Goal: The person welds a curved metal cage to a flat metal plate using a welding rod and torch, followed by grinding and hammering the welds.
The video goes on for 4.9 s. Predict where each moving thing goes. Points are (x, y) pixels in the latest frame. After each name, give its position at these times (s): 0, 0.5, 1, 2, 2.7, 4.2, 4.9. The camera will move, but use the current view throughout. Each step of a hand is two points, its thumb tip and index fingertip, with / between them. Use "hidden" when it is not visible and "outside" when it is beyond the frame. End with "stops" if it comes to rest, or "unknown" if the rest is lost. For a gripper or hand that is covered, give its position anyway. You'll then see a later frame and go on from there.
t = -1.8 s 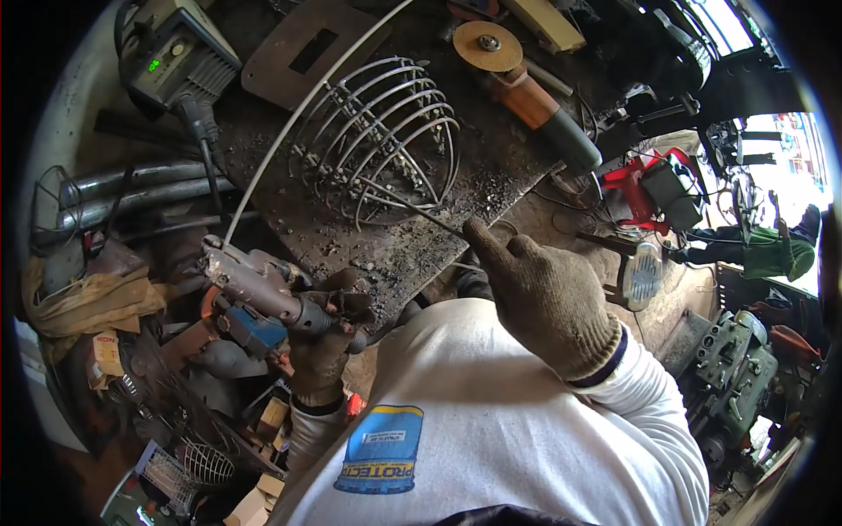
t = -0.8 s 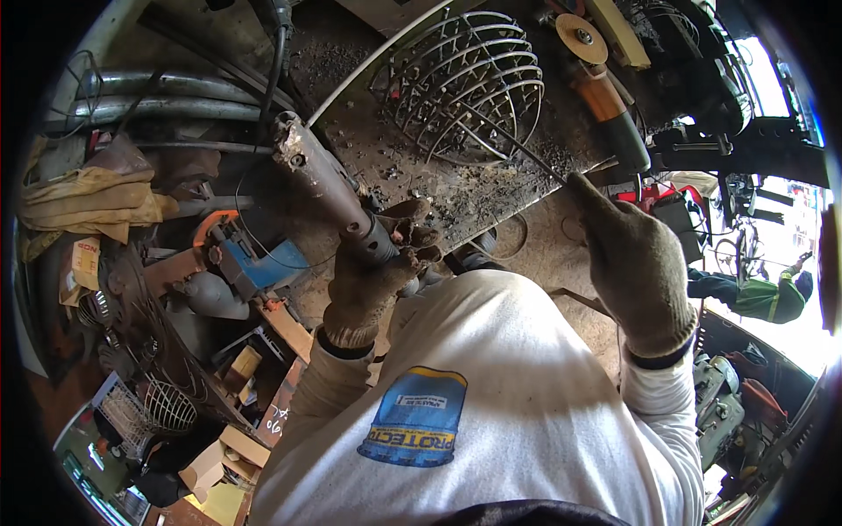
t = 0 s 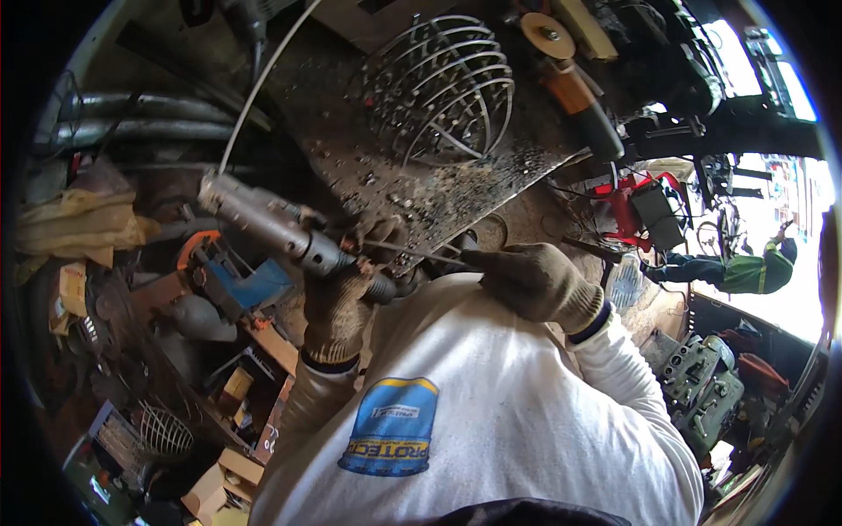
welding electrode holder with electrode: (274, 226) (262, 260) (276, 275) (270, 258) (265, 245) (287, 210) (382, 121)
thin straight metal rod: (418, 252) (471, 270) (463, 266) (446, 280) (435, 280) hidden (479, 124)
left hand: (365, 272)/(349, 225) (350, 282)/(333, 236) (372, 279)/(360, 243) (369, 290)/(337, 247) (364, 282)/(332, 240) (379, 259)/(360, 204) (405, 211)/(394, 166)
right hand: (492, 282)/(472, 255) (604, 99)/(605, 85) (494, 232)/(479, 197) (406, 134)/(400, 128) (412, 134)/(400, 126) (538, 138)/(520, 124) (539, 156)/(518, 135)

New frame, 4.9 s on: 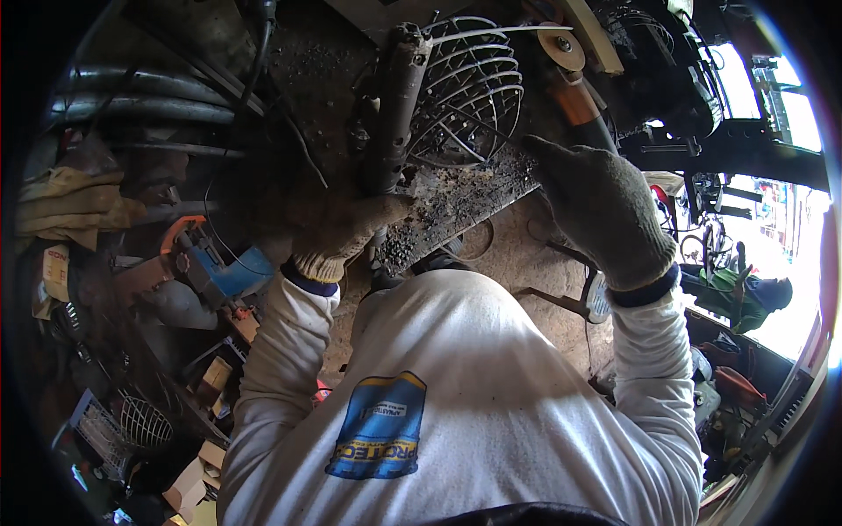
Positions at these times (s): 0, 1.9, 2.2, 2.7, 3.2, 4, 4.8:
welding electrode holder with electrode: (395, 116) (303, 185) (264, 222) (262, 217) (272, 189) (363, 124) (400, 127)
thin straight metal rod: (493, 130) (483, 135) (483, 135) (500, 142) (516, 118) (487, 126) (482, 137)
left hand: (411, 210)/(401, 163) (362, 272)/(369, 230) (337, 293)/(335, 252) (330, 282)/(311, 224) (328, 239)/(332, 186) (382, 212)/(369, 181) (390, 208)/(390, 179)
right hand: (548, 169)/(530, 146) (549, 195)/(532, 164) (552, 197)/(534, 163) (562, 190)/(541, 145) (554, 192)/(550, 150) (566, 188)/(544, 149) (556, 209)/(533, 168)

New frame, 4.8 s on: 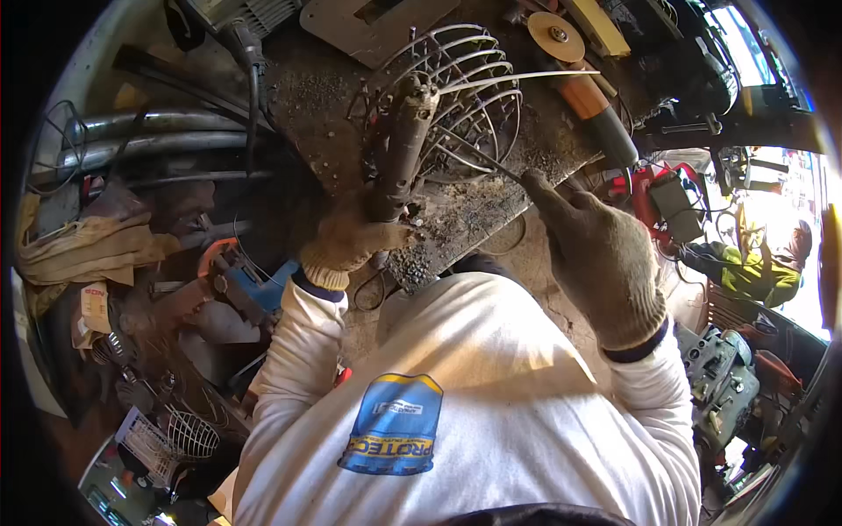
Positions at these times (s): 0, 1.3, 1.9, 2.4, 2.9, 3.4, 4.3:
welding electrode holder with electrode: (404, 147) (257, 264) (251, 290) (252, 270) (368, 139) (398, 147) (321, 196)
left hand: (402, 230)/(401, 199) (322, 327)/(315, 293) (313, 349)/(304, 309) (293, 288)/(306, 271) (396, 221)/(398, 207) (404, 231)/(412, 182) (363, 267)/(364, 218)

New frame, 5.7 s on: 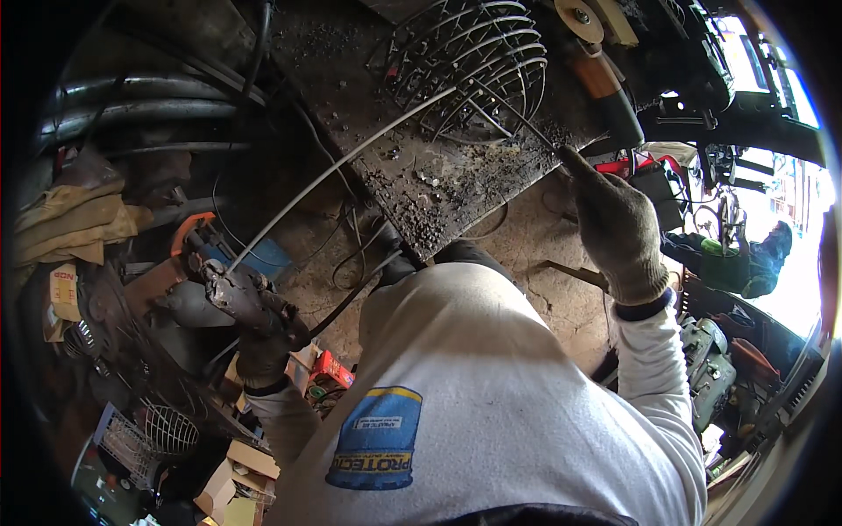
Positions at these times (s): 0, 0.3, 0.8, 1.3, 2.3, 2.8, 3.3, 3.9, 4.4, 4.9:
welding electrode holder with electrode: (243, 300) (244, 292) (244, 289) (241, 286) (243, 287) (242, 284) (238, 287) (183, 330) (199, 299) (201, 291)
left hand: (291, 334)/(271, 302) (293, 333)/(273, 303) (289, 326)/(270, 299) (286, 318)/(278, 301) (284, 329)/(273, 301) (284, 324)/(275, 296) (283, 328)/(272, 302) (217, 349)/(207, 320) (248, 335)/(222, 297) (254, 326)/(226, 290)

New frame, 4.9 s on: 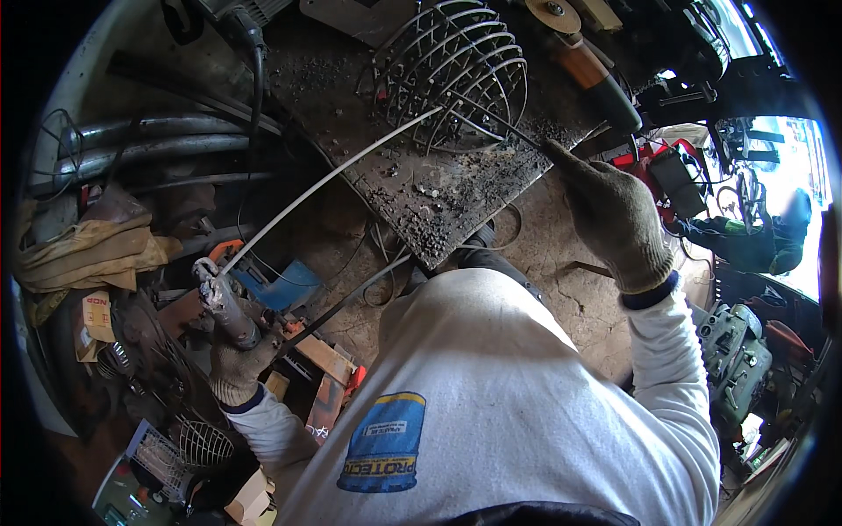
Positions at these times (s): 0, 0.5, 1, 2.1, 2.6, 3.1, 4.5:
welding electrode holder with electrode: (229, 308) (229, 303) (227, 300) (227, 296) (233, 291) (233, 289) (237, 283)
thin straight metal rod: (496, 118) (497, 119) (514, 131) (498, 120) (505, 126) (506, 130) (516, 132)
left hand: (279, 338)/(252, 306) (272, 333)/(255, 310) (267, 337)/(252, 309) (272, 323)/(259, 301) (276, 334)/(268, 309) (266, 324)/(247, 284) (280, 332)/(275, 305)
right hand: (573, 183)/(551, 143) (574, 185)/(550, 142) (570, 178)/(553, 151) (572, 181)/(549, 142) (574, 186)/(559, 163) (566, 179)/(554, 153) (576, 182)/(555, 145)

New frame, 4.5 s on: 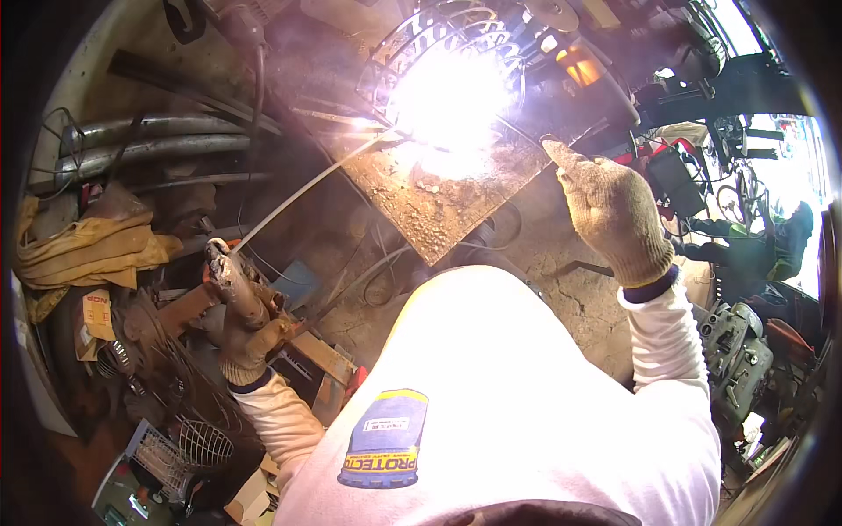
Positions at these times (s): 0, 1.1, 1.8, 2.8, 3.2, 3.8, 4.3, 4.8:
welding electrode holder with electrode: (237, 283) (238, 288) (239, 287) (219, 309) (226, 296) (227, 293) (237, 282) (241, 284)
thin straight metal rod: (513, 129) hidden (498, 116) (498, 118) (498, 119) (516, 142) (478, 154) (465, 143)
left hand: (281, 331)/(275, 305) (214, 294)/(233, 259) (285, 322)/(269, 294) (238, 325)/(243, 294) (257, 319)/(255, 290) (292, 319)/(270, 295) (300, 309)/(278, 287) (307, 312)/(283, 291)
right hand: (574, 177)/(553, 141) (575, 174)/(549, 137) (581, 181)/(549, 138) (578, 178)/(544, 136) (578, 179)/(544, 139) (599, 209)/(576, 171) (564, 213)/(537, 176) (548, 207)/(526, 160)

